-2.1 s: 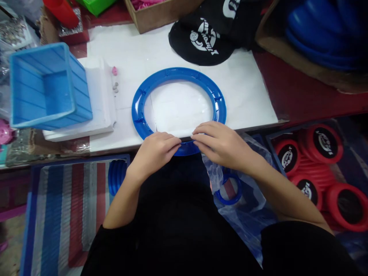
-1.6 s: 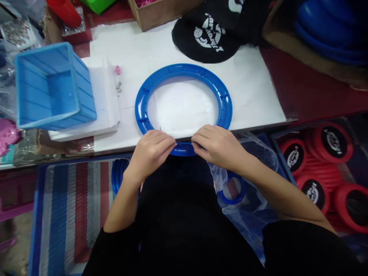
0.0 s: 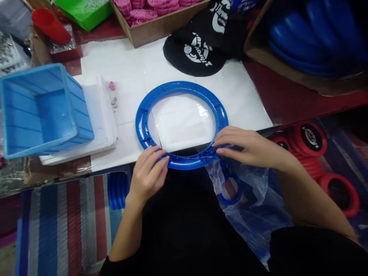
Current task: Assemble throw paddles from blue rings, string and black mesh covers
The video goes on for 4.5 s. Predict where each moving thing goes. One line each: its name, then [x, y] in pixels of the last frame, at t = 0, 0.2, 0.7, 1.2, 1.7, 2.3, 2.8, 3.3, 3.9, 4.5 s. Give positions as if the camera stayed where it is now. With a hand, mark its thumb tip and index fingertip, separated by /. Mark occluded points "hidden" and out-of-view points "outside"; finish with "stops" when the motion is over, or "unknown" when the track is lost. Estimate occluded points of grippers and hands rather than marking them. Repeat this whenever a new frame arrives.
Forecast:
left hand: [164, 163]/[172, 159] [179, 165]/[188, 162] [181, 161]/[188, 159] [183, 157]/[187, 158] [181, 161]/[187, 161] [194, 157]/[196, 160] [193, 157]/[195, 160] [193, 158]/[199, 156] [194, 157]/[199, 155] [203, 159]/[204, 156]
right hand: [217, 152]/[212, 150] [213, 164]/[208, 155] [213, 157]/[201, 160] [210, 159]/[200, 159] [210, 159]/[200, 158] [210, 160]/[200, 160] [219, 148]/[207, 150] [220, 155]/[209, 156] [219, 156]/[209, 157] [218, 153]/[210, 158]

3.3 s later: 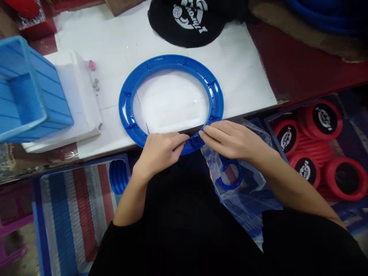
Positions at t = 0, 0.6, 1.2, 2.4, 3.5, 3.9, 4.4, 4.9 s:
blue plastic paddle ring: [171, 105] [171, 102] [171, 105] [167, 103] [163, 102] [163, 99] [163, 103] [164, 103]
left hand: [182, 142]/[189, 140] [183, 141]/[189, 139] [191, 142]/[193, 139] [191, 139]/[195, 143] [188, 141]/[192, 141] [190, 138]/[191, 140] stops
right hand: [210, 137]/[198, 139] [210, 139]/[199, 141] [208, 135]/[201, 142] [201, 146]/[188, 146] [197, 146]/[186, 144] [195, 134]/[188, 136] [199, 133]/[189, 134] [196, 133]/[191, 138]

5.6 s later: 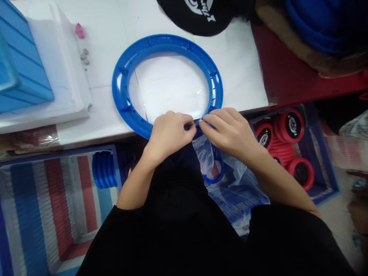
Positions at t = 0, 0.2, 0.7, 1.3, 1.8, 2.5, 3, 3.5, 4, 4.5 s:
blue plastic paddle ring: [167, 88] [168, 89] [168, 87] [167, 87] [167, 87] [166, 88] [168, 94] [168, 96] [169, 105] [168, 104]
left hand: [191, 126]/[192, 131] [192, 126]/[192, 130] [191, 125]/[191, 131] [191, 124]/[191, 130] [191, 124]/[190, 130] [191, 124]/[189, 129] [189, 125]/[189, 129] [191, 128]/[191, 132] [165, 48]/[171, 50] [164, 54]/[172, 48]
right hand: [205, 126]/[198, 131] [204, 126]/[197, 128] [205, 127]/[198, 132] [201, 125]/[196, 128] [201, 120]/[201, 126] [204, 124]/[200, 125] [201, 118]/[203, 121] [196, 55]/[190, 55] [183, 49]/[177, 53] [182, 50]/[174, 55]

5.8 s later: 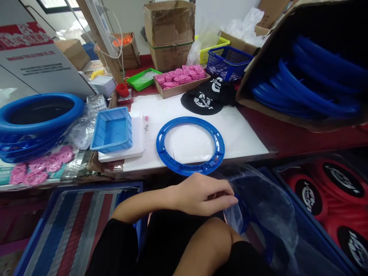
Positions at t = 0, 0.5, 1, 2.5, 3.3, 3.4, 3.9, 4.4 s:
blue plastic paddle ring: [190, 146] [190, 146] [190, 146] [201, 144] [190, 143] stops
black mesh cover with logo: [218, 86] [218, 86] [218, 86] hidden [189, 148] [188, 147] [183, 121] [184, 143]

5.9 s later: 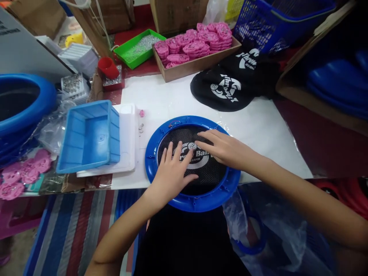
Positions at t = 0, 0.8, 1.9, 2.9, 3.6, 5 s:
black mesh cover with logo: [191, 159] [195, 157] [195, 155] stops
left hand: [195, 172]/[193, 150] [204, 177]/[191, 145] [190, 130]/[197, 125] [185, 123]/[189, 124] [182, 125]/[188, 126] [182, 123]/[190, 119]
right hand: [214, 146]/[194, 144] [200, 158]/[192, 140] [204, 134]/[204, 136] [204, 122]/[197, 123] [205, 122]/[196, 123] [205, 122]/[201, 125]

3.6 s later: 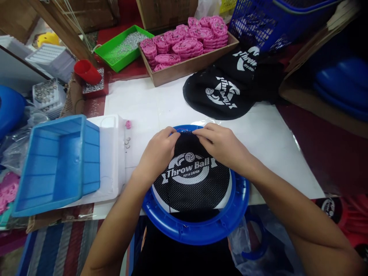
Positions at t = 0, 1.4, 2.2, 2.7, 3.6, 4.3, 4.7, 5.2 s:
blue plastic paddle ring: [194, 184] [193, 186] [194, 186] [194, 186] [192, 194] [192, 194] [191, 191] [192, 182]
black mesh cover with logo: [190, 172] [190, 172] [189, 170] [189, 170] [190, 176] [192, 173] [191, 180] [192, 176]
left hand: [173, 139]/[181, 139] [173, 136]/[183, 131] [175, 133]/[182, 133] [174, 135]/[180, 136] [191, 204]/[192, 205] [187, 201]/[195, 197] [179, 215]/[193, 214] [182, 222]/[191, 229]
right hand: [200, 135]/[190, 135] [200, 136]/[195, 137] [183, 130]/[184, 134] [183, 131]/[185, 135] [211, 221]/[202, 215] [217, 209]/[205, 205] [210, 217]/[201, 219] [212, 223]/[204, 230]

